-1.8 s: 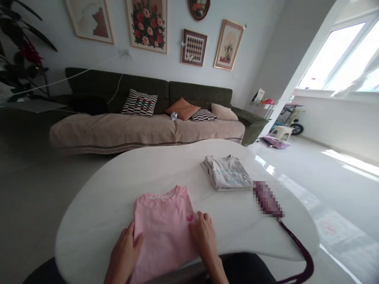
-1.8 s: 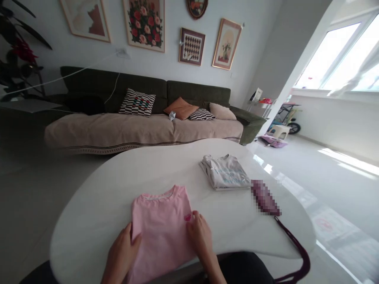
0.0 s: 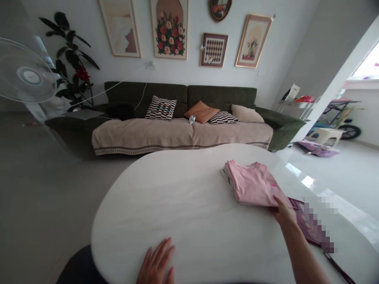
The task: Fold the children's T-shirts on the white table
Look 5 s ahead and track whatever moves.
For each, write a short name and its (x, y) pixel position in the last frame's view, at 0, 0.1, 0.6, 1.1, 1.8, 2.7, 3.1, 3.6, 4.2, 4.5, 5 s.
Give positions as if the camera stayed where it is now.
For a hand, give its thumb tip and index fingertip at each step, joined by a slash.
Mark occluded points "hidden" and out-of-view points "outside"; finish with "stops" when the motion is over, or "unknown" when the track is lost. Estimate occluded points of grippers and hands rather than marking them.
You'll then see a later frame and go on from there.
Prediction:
pink T-shirt: hidden hidden hidden (227, 158) (88, 222) stops
stack of folded whitish T-shirts: (227, 177) (227, 177) (228, 176) (230, 173) (71, 205) stops
white number 7 jersey with navy trim: hidden hidden hidden hidden (156, 171) (155, 176) (155, 179) (207, 217) (207, 229) (229, 206) hidden
left hand: (164, 268)/(174, 249) (163, 266)/(174, 246) (163, 266)/(174, 248) (163, 267)/(174, 248) (149, 213)/(148, 200) unknown

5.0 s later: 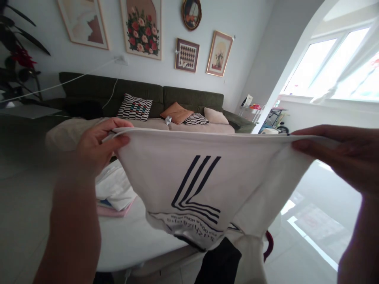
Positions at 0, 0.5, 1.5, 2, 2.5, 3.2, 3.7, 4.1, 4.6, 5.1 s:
white number 7 jersey with navy trim: (201, 189) (193, 153) (172, 236) (195, 161) (194, 197) (194, 184) (194, 200) (195, 206) (193, 205) (198, 204)
left hand: (130, 138)/(132, 133) (145, 126)/(148, 121) (202, 156)/(205, 150) (144, 129)/(139, 119) (150, 138)/(146, 141) (161, 207)/(167, 203) (173, 203)/(175, 195) (165, 180)/(162, 179) (152, 179)/(151, 179) (170, 165)/(170, 166)
right hand: (290, 145)/(285, 138) (251, 130)/(248, 129) (196, 160)/(196, 159) (273, 144)/(275, 137) unknown

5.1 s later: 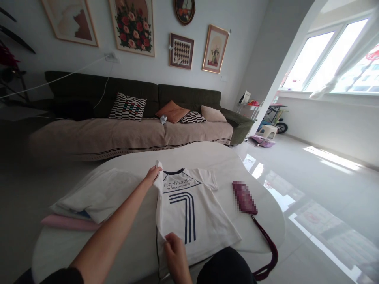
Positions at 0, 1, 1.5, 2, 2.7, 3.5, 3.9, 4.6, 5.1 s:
white number 7 jersey with navy trim: (189, 213) (190, 213) (189, 210) (187, 209) (181, 214) (179, 214) (171, 218) (173, 217) (172, 213)
left hand: (161, 167)/(161, 168) (170, 189)/(169, 182) (168, 190)/(170, 183) (169, 191)/(171, 184) (168, 190)/(169, 188) (169, 190)/(169, 188) (167, 183)/(166, 184) (167, 181)/(166, 179) (166, 179)/(165, 174)
right hand: (168, 244)/(163, 245) (176, 230)/(176, 214) (212, 182)/(215, 182) (208, 173)/(206, 170) (208, 230)/(206, 222) (191, 223)/(191, 208) (177, 235)/(183, 218) (179, 191)/(181, 181) (180, 179)/(187, 172)

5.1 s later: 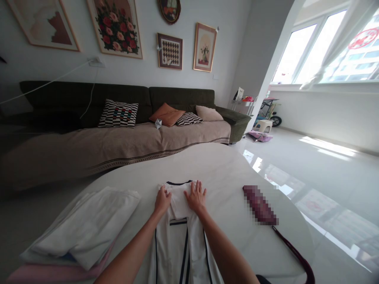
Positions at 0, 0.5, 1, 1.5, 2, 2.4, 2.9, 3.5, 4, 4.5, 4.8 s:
white number 7 jersey with navy trim: (181, 235) (182, 233) (185, 245) (179, 262) (181, 266) (180, 240) (177, 232) (174, 258) (175, 273) (176, 273) (193, 233)
left hand: (170, 193)/(167, 186) (179, 200)/(176, 189) (183, 250)/(175, 225) outside unknown
right hand: (185, 192)/(192, 182) (181, 196)/(187, 185) outside/(195, 276) outside (216, 262)/(205, 252) (200, 209)/(192, 207) (180, 225)/(181, 209) outside/(187, 256) outside/(169, 282) (163, 246)/(161, 242) (217, 212)/(215, 205)

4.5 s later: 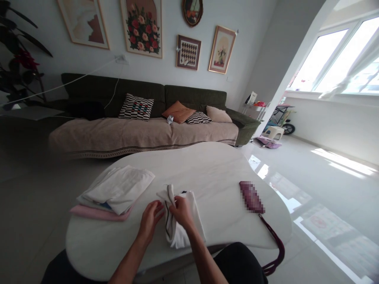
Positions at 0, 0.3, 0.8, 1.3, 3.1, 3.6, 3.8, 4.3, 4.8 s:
white number 7 jersey with navy trim: (181, 217) (194, 200) (198, 203) (201, 201) (217, 173) stops
plain white T-shirt: (118, 188) (118, 188) (118, 188) (118, 188) (183, 218) (188, 218) (183, 233) (179, 241) (178, 227)
left hand: (156, 202)/(159, 202) (168, 200)/(168, 198) (178, 203)/(178, 195) (176, 209)/(179, 201) (160, 196)/(162, 194) (184, 227)/(189, 232) (173, 276)/(188, 269) (151, 230)/(157, 230) (176, 204)/(183, 202)
right hand: (172, 206)/(170, 204) (213, 190)/(212, 187) (199, 214)/(204, 203) (183, 219)/(188, 204) (215, 216)/(211, 213) (201, 245)/(199, 245) (223, 278)/(222, 277) (218, 268)/(214, 259) (182, 227)/(180, 222)

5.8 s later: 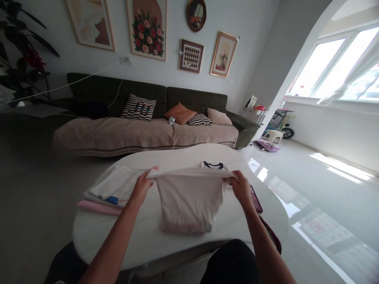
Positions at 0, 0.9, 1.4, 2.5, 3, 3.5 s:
plain white T-shirt: (189, 199) (183, 199) (185, 204) (178, 192) (183, 194) (183, 198)
left hand: (155, 174)/(158, 165) (157, 222)/(159, 210) (168, 208)/(170, 198) (169, 212)/(172, 198) stops

